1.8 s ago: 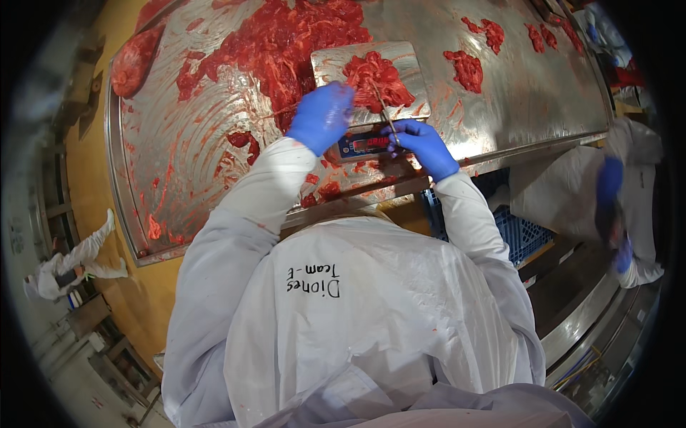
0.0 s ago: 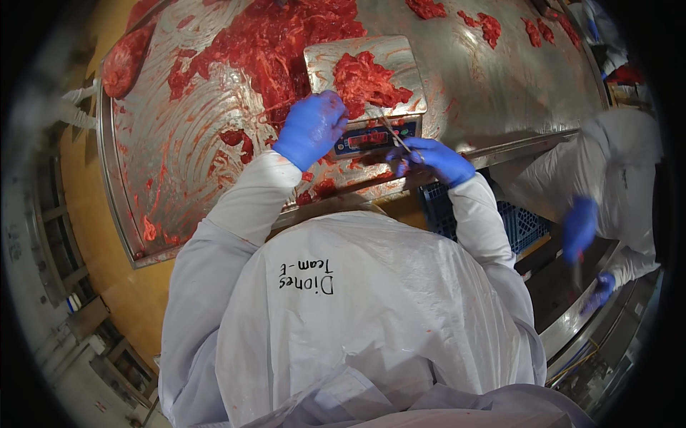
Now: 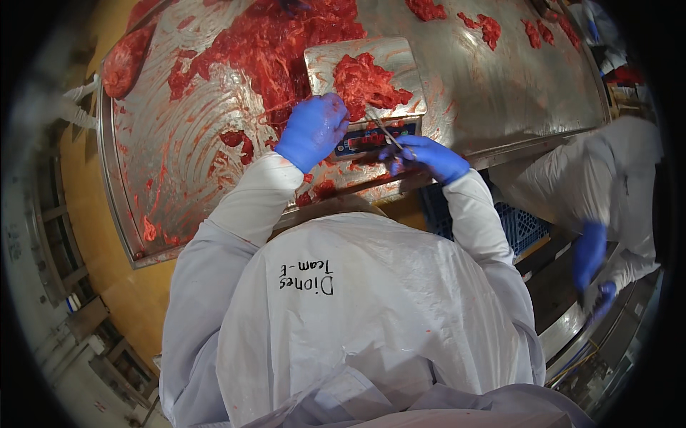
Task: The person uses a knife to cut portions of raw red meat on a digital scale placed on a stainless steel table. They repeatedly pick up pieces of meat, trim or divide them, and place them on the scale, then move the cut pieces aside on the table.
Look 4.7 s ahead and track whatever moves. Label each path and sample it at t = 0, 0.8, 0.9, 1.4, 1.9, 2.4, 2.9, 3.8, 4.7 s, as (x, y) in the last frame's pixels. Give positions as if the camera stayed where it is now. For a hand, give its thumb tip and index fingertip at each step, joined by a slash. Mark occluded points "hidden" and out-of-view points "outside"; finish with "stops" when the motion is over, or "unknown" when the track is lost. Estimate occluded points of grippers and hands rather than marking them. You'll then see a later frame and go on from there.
metal scissors: (387, 133) (342, 162) (344, 182) (391, 86) (369, 73) (442, 97) (454, 118) (401, 112) (355, 109)
portion of raw red meat: (369, 83) (365, 82) (365, 82) (375, 86) (399, 60) (461, 63) (461, 63) (461, 63) hidden
large pile of raw meat slices: (270, 48) (270, 48) (270, 48) (270, 48) (270, 48) (242, 51) (251, 50) stops
left hand: (342, 122)/(340, 115) (292, 151)/(287, 143) (264, 160)/(258, 154) (360, 94)/(374, 61) (284, 130)/(266, 104) (294, 124)/(285, 91) (305, 184)/(305, 177) (344, 94)/(341, 75) (329, 152)/(330, 147)
right hand: (398, 152)/(383, 152) (363, 179)/(355, 177) (373, 200)/(363, 193) (396, 113)/(390, 103) (359, 92)/(371, 62) (427, 108)/(443, 92) (448, 119)/(444, 116) (396, 122)/(391, 112) (357, 122)/(347, 127)

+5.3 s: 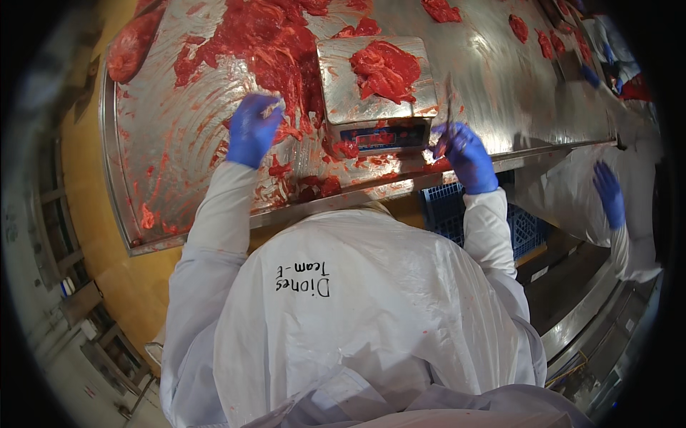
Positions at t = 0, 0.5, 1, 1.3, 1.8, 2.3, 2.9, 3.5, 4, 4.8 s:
metal scissors: (448, 116) (399, 135) (415, 133) (399, 115) (365, 120) (352, 132) (382, 129) (359, 95) (315, 154) (417, 78)
left hand: (282, 112)/(277, 102) (352, 105)/(353, 102) (361, 99)/(363, 87) (367, 129)/(373, 114) (338, 132)/(340, 120) (315, 145)/(316, 132) (320, 142)/(316, 138) (308, 134)/(305, 126) (285, 130)/(283, 121) (325, 79)/(329, 52)
right hand: (448, 143)/(430, 132) (412, 153)/(395, 152) (433, 144)/(408, 141) (414, 134)/(401, 130) (371, 130)/(362, 135) (354, 142)/(347, 142) (392, 147)/(377, 152) (361, 105)/(350, 110) (334, 142)/(325, 145) (391, 107)/(392, 95)

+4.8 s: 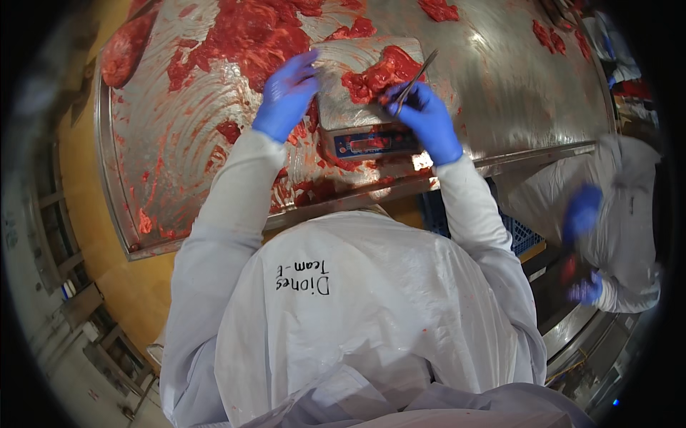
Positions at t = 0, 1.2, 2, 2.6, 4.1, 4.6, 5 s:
metal scissors: (413, 82) (389, 161) (390, 171) (437, 78) (536, 193) (543, 198) (528, 168)
digital scale: (373, 95) (373, 95) (373, 95) (373, 93) (464, 170) (472, 170) (460, 143)
portion of raw red meat: (383, 75) (481, 58) (481, 58) hidden hidden hidden hidden
large pile of raw meat slices: (255, 39) (255, 39) (255, 39) (255, 39) (237, 35) (245, 48) (240, 35)
left hand: (318, 84)/(321, 56) (318, 34)/(317, 20) (298, 99)/(299, 92) (343, 83)/(339, 60) (304, 85)/(292, 55) (399, 166)/(419, 139) (282, 67)/(255, 43)
right hand: (386, 112)/(386, 100) (382, 187)/(390, 163) (381, 189)/(390, 165) (447, 74)/(441, 80) (541, 198)/(528, 197) (547, 204)/(534, 198) (538, 175)/(525, 165)

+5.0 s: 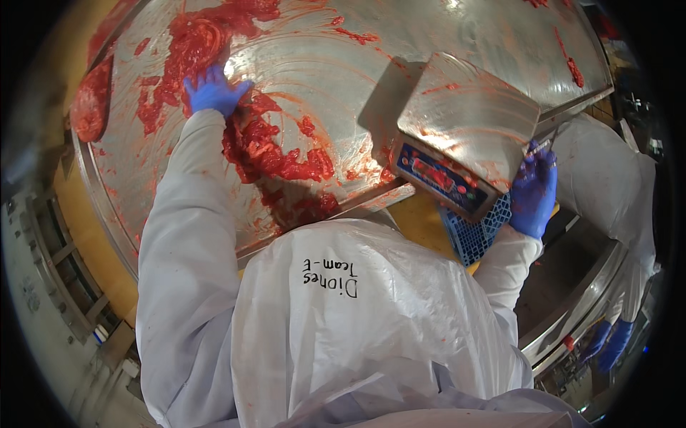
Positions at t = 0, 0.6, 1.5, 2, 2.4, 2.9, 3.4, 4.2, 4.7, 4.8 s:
metal scissors: (539, 148) (485, 55) (444, 114) (434, 129) (393, 133) (349, 148) (388, 163) (346, 135) (341, 129) (328, 115)
digital scale: (465, 134) (393, 99) (336, 100) stops
portion of raw red meat: hidden hidden (314, 105) (334, 76) (334, 76) (347, 88) (340, 90) (342, 90) stops
large pile of raw meat slices: (202, 59) (199, 86) (181, 100) stops
left hand: (255, 81)/(221, 62) (279, 132)/(263, 95) (310, 134)/(304, 107) (285, 190)/(286, 176) (261, 97)/(258, 77) (300, 137)/(300, 128) (230, 159)/(226, 146) (307, 113)/(303, 106) stops
right hand: (551, 155)/(536, 145) (486, 63)/(468, 65) (434, 114)/(433, 109) (419, 147)/(421, 134) (393, 143)/(384, 127) (360, 164)/(344, 165) (391, 187)/(375, 173) (354, 147)/(342, 149) (350, 138)/(338, 146) (340, 129)/(328, 134)

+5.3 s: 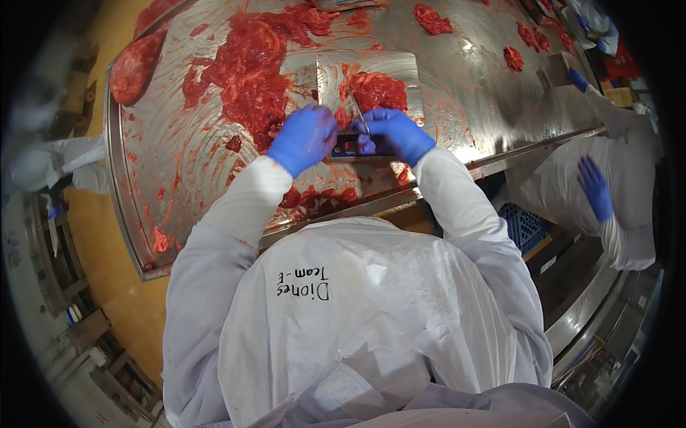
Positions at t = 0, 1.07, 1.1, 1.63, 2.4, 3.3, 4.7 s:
metal scissors: (360, 119) (355, 199) (355, 204) (314, 133) (433, 113) (441, 117) (429, 157)
portion of raw red meat: (377, 93) (472, 77) stops
portion of raw red meat: hidden hidden hidden hidden hidden (391, 69) (367, 83)
left hand: (331, 133)/(327, 130) (286, 147)/(285, 139) (282, 151)/(280, 142) (309, 123)/(305, 90) (270, 136)/(273, 126) (380, 86)/(390, 61) (297, 114)/(296, 101)
right hand: (358, 131)/(351, 132) (364, 198)/(358, 198) (370, 208)/(364, 207) (326, 160)/(317, 133) (425, 130)/(439, 107) (433, 131)/(440, 121) (422, 179)/(417, 165)

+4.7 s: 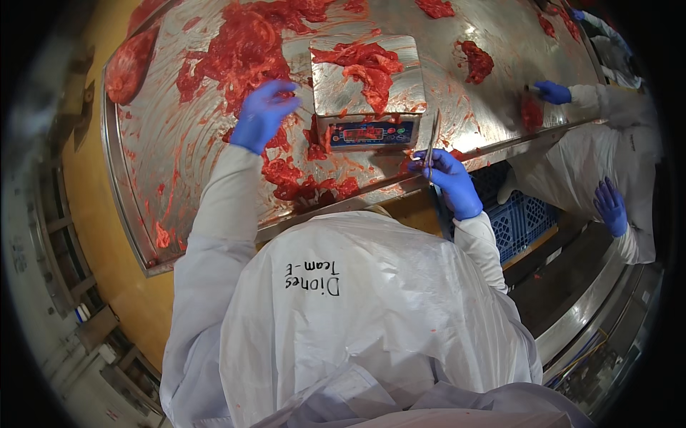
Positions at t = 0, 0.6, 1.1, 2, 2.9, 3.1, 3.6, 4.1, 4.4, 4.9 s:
metal scissors: (432, 144) (408, 83) (423, 128) (388, 106) (347, 163) (327, 142) (435, 93) (436, 94) (438, 88) (446, 133)
portion of raw red meat: (366, 68) (377, 73) (376, 74) (379, 78) (463, 50) stops
portion of raw red meat: hidden hidden hidden hidden hidden hidden hidden (283, 113) (384, 58) (373, 76)
left hand: (293, 103)/(292, 89) (324, 99)/(323, 79) (336, 121)/(336, 116) (340, 114)/(341, 105) (309, 155)/(306, 152) (289, 165)/(287, 162) (256, 113)/(240, 94) (282, 103)/(281, 97) (369, 80)/(373, 59) (289, 169)/(291, 165)
right hand: (425, 167)/(419, 153) (391, 105)/(390, 93) (409, 151)/(406, 140) (383, 129)/(377, 118) (361, 178)/(353, 174) (337, 167)/(328, 143) (430, 105)/(445, 84) (431, 111)/(446, 87) (433, 108)/(447, 89) (431, 148)/(443, 133)

